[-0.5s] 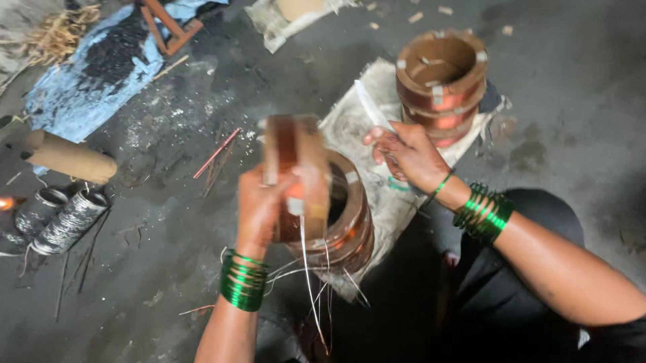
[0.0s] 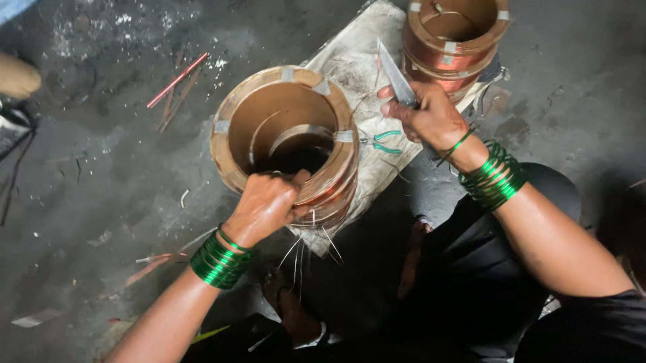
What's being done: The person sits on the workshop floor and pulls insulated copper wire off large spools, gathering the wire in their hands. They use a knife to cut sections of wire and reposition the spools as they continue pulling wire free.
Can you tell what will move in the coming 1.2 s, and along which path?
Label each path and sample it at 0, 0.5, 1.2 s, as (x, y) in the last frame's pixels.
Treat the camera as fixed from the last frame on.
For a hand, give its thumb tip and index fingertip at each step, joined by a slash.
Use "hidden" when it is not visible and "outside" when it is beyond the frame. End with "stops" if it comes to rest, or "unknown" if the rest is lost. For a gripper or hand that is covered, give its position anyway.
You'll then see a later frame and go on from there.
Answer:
steel knife: (399, 83) (388, 80) (417, 82)
left hand: (308, 211)/(302, 177) (314, 181)/(311, 166) (281, 182)/(281, 176)
right hand: (385, 107)/(382, 98) (369, 103)/(365, 97) (383, 103)/(394, 109)

